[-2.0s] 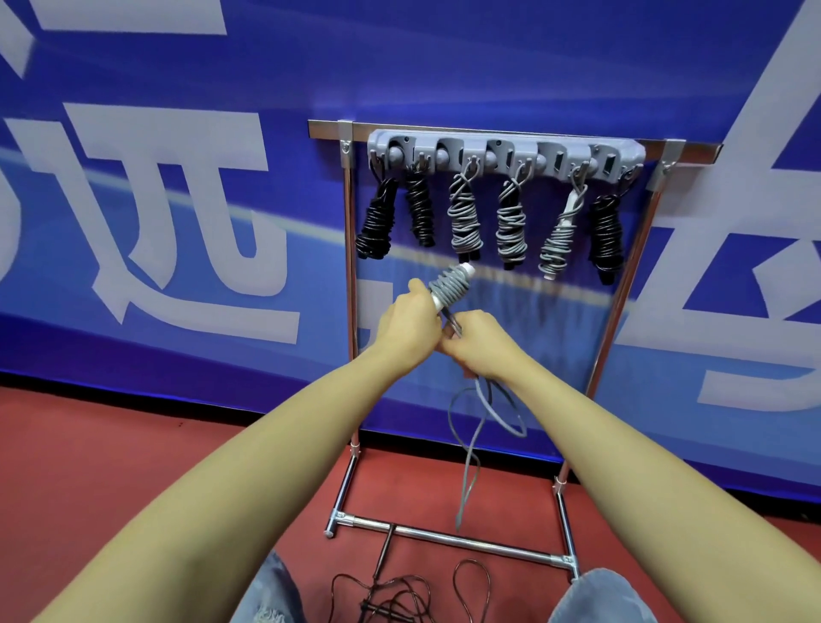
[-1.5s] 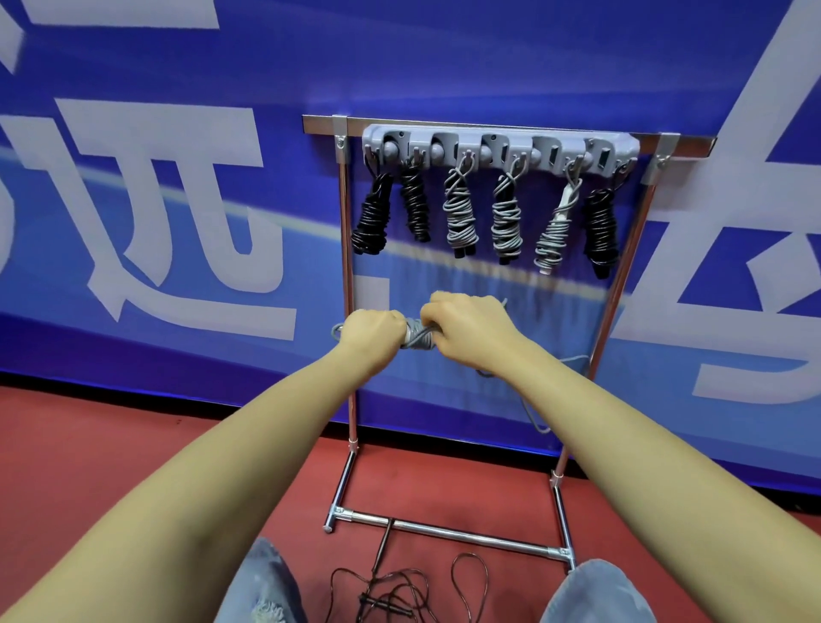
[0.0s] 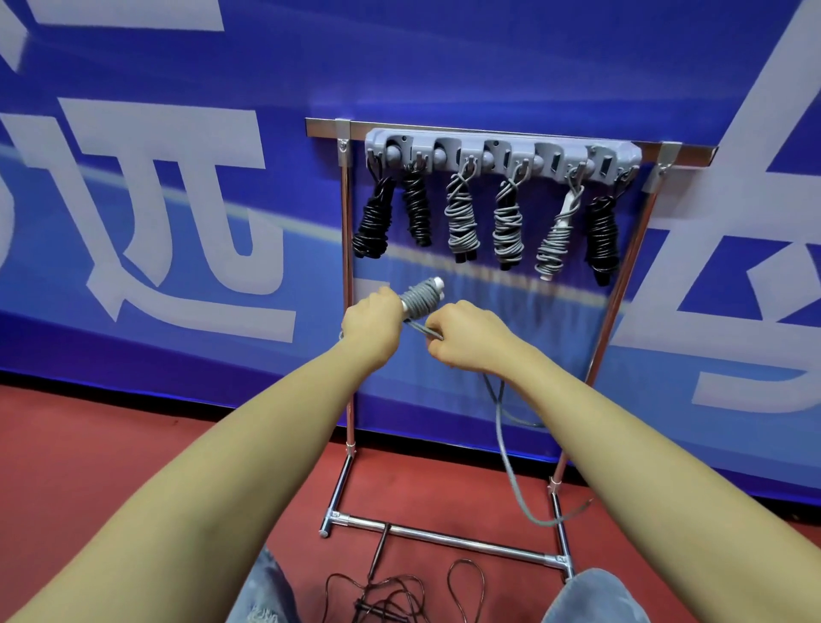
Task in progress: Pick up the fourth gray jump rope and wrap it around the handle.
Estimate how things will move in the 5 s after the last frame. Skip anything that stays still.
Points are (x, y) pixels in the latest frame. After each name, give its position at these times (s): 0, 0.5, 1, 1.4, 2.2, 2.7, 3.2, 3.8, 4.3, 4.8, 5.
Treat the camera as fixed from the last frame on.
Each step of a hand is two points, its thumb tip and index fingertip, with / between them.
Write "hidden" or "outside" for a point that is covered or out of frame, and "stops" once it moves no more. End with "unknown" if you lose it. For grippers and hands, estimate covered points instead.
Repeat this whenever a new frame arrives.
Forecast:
gray jump rope with white handles: (418, 301) (425, 346) (425, 371) (429, 261) (426, 335) (422, 352) (435, 374) (445, 320) (417, 255) (397, 291) (399, 323)
left hand: (382, 318)/(382, 305) (383, 318)/(381, 321) (402, 341)/(389, 338) (420, 293)/(401, 287) (391, 319)/(396, 313) (383, 326)/(384, 332) (386, 353)/(391, 349) (425, 331)/(413, 294) (412, 292)/(408, 269) (372, 317)/(360, 304) (370, 320)/(366, 310)
right hand: (443, 338)/(443, 346) (441, 322)/(434, 328) (436, 317)/(431, 322) (433, 317)/(448, 330) (437, 331)/(446, 311) (432, 327)/(437, 340) (438, 288)/(439, 304) (445, 301)/(453, 311) (433, 299)/(429, 339) (402, 333)/(425, 358) (415, 321)/(423, 327)

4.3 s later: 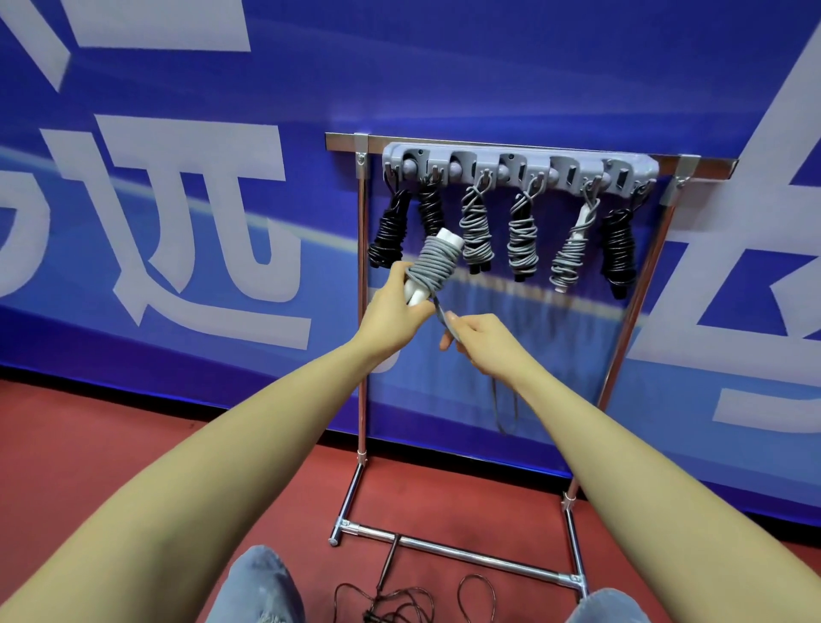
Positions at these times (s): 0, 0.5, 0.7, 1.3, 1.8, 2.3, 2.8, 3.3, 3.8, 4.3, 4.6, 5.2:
gray jump rope with white handles: (432, 266) (412, 301) (413, 333) (443, 370) (452, 261) (436, 312) (441, 368) (452, 338) (438, 313) (425, 312) (440, 329) (438, 326)
left hand: (426, 303)/(423, 280) (386, 327)/(375, 313) (384, 330)/(381, 319) (403, 355)/(399, 347) (430, 291)/(420, 284) (379, 327)/(392, 292) (373, 352)/(393, 346) (444, 342)/(432, 297) (425, 339)/(424, 309) (431, 334)/(427, 311) (449, 340)/(436, 297) (453, 346)/(437, 314)
right hand: (448, 309)/(443, 349) (416, 343)/(439, 368) (430, 332)/(437, 337) (442, 328)/(451, 340) (456, 321)/(460, 332) (424, 342)/(441, 352) (425, 347)/(431, 347) (455, 312)/(459, 336) (452, 326)/(440, 340) (469, 314)/(461, 309) (473, 312)/(455, 302) (469, 329)/(448, 301)

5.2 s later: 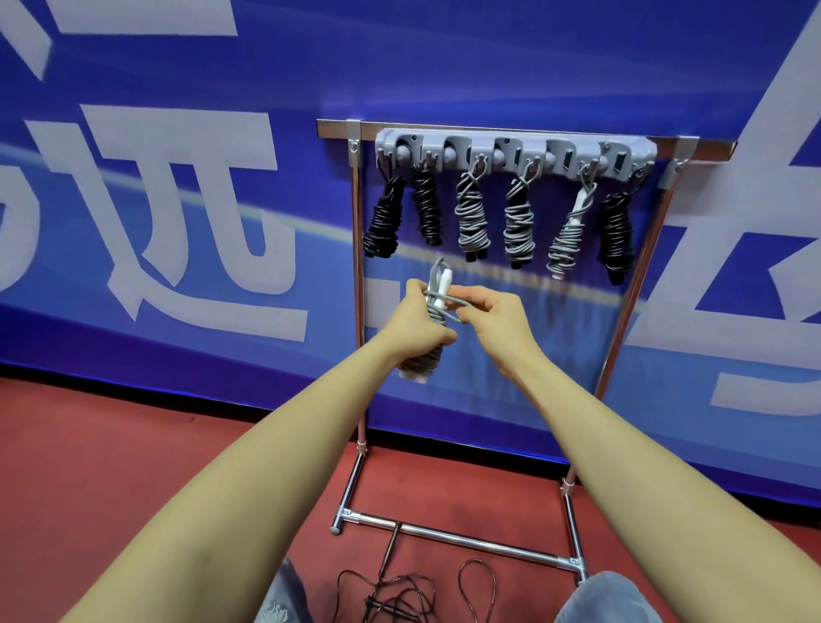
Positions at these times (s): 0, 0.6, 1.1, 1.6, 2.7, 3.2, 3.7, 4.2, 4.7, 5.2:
gray jump rope with white handles: (434, 315) (439, 299) (436, 300) (399, 317) (408, 334) (439, 310) (434, 313) (406, 327) (442, 325) (457, 328)
left hand: (449, 335)/(433, 303) (431, 314)/(423, 271) (420, 308)/(419, 301) (404, 308)/(415, 294) (439, 315)/(421, 329) (435, 305)/(427, 306) (443, 305)/(427, 294) (450, 322)/(413, 329) (448, 334)/(433, 322) (455, 342)/(445, 309)
right hand: (464, 318)/(444, 289) (450, 304)/(438, 296) (447, 303)/(442, 305) (458, 297)/(462, 296) (456, 315)/(455, 316) (449, 315)/(446, 302) (456, 306)/(451, 300) (459, 320)/(454, 327) (465, 285)/(460, 287) (485, 275)/(479, 283)

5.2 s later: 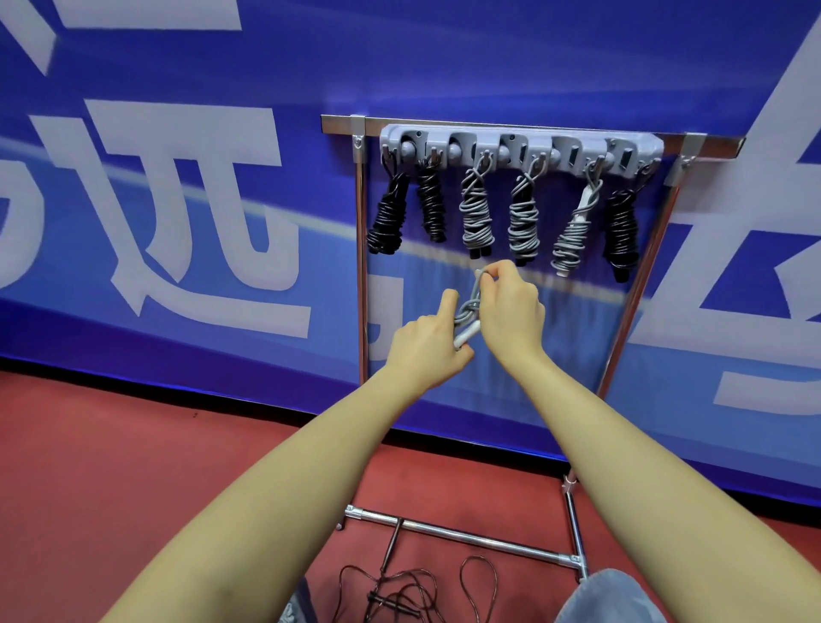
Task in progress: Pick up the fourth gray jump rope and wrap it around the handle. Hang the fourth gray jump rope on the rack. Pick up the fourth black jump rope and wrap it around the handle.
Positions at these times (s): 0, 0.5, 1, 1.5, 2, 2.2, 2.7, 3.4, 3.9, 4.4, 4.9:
gray jump rope with white handles: (462, 325) (467, 313) (491, 327) (592, 272) (616, 240) (612, 248) (626, 237) stops
black jump rope: (404, 593) (404, 593) (404, 593) (404, 593) (404, 593) (404, 593) (404, 593) (404, 593) (414, 591) (412, 517) (419, 465)
left hand: (460, 338)/(450, 305) (462, 323)/(450, 298) (504, 266)/(502, 279) (617, 198)/(620, 205) (638, 166)/(642, 180) (633, 179)/(638, 189) (561, 266)/(566, 265) (408, 471)/(412, 476) (408, 557)/(413, 551) (409, 472)/(409, 476) (410, 350)/(417, 343)
right hand: (490, 272)/(484, 280) (500, 270)/(488, 284) (514, 254)/(507, 260) (627, 192)/(623, 189) (667, 167)/(661, 163) (660, 177)/(655, 173) (610, 271)/(601, 259) (439, 465)/(432, 464) (425, 578)/(426, 577) (432, 479)/(433, 488) (437, 398)/(432, 404)

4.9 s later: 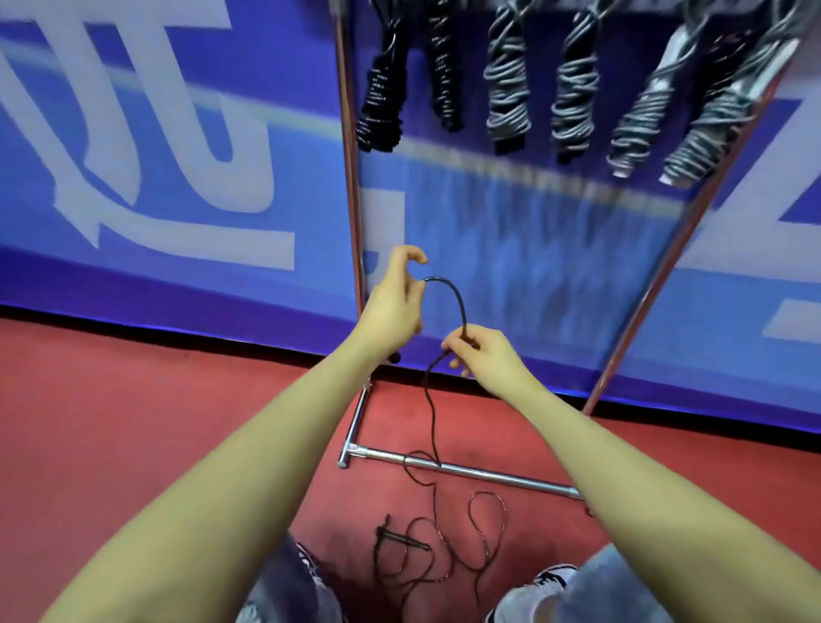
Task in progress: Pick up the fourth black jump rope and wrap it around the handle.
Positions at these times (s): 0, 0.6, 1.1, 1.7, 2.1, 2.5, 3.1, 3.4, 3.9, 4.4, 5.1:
black jump rope: (434, 430) (488, 301) (463, 282) (493, 249) (508, 221) (521, 194) (494, 214) (480, 245) (490, 240) stops
left hand: (417, 282)/(426, 274) (469, 172)/(468, 207) (471, 109)/(455, 132) (494, 108)/(493, 147) (484, 41)/(486, 71) (501, 198)/(502, 200) (464, 127)/(471, 152) (458, 228)/(462, 238) (474, 202)/(473, 212) (471, 252)/(478, 246) (446, 225)/(459, 224)
right hand: (451, 341)/(445, 349) (497, 161)/(496, 158) (504, 158)/(492, 171) (539, 98)/(522, 111) (494, 165)/(493, 168) (549, 47)/(550, 30) (468, 248)/(456, 254) (501, 182)/(495, 180) (506, 185)/(495, 186) (513, 138)/(502, 138) (498, 161)/(486, 197)

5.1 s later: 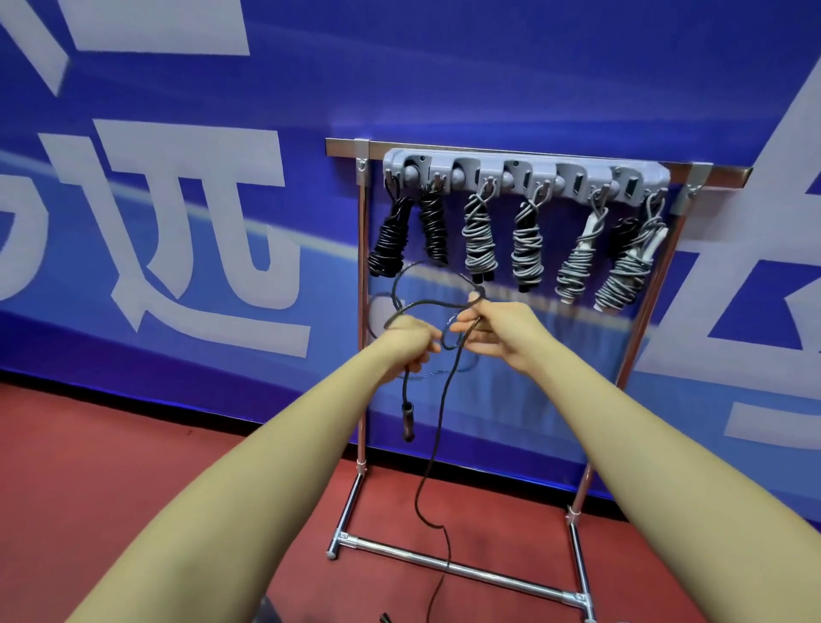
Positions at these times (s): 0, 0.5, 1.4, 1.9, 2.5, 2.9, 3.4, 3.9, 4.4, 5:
black jump rope: (453, 360) (457, 373) (435, 385) (446, 378) (443, 389) (444, 409) (437, 405) (430, 408) (442, 408) (455, 412)
left hand: (432, 337)/(441, 335) (464, 349)/(460, 365) (447, 360)/(451, 361) (440, 302)/(439, 306) (443, 351)/(442, 357) (445, 296)/(440, 311) (452, 372)/(453, 375) (442, 297)/(446, 314) (442, 375)/(453, 374) (464, 314)/(461, 323)
right hand: (468, 296)/(459, 320) (487, 289)/(472, 317) (477, 301)/(472, 304) (435, 371)/(428, 373) (471, 259)/(456, 254) (432, 360)/(429, 364) (482, 281)/(469, 286) (426, 373)/(425, 365) (475, 299)/(482, 303) (482, 340)/(476, 340)

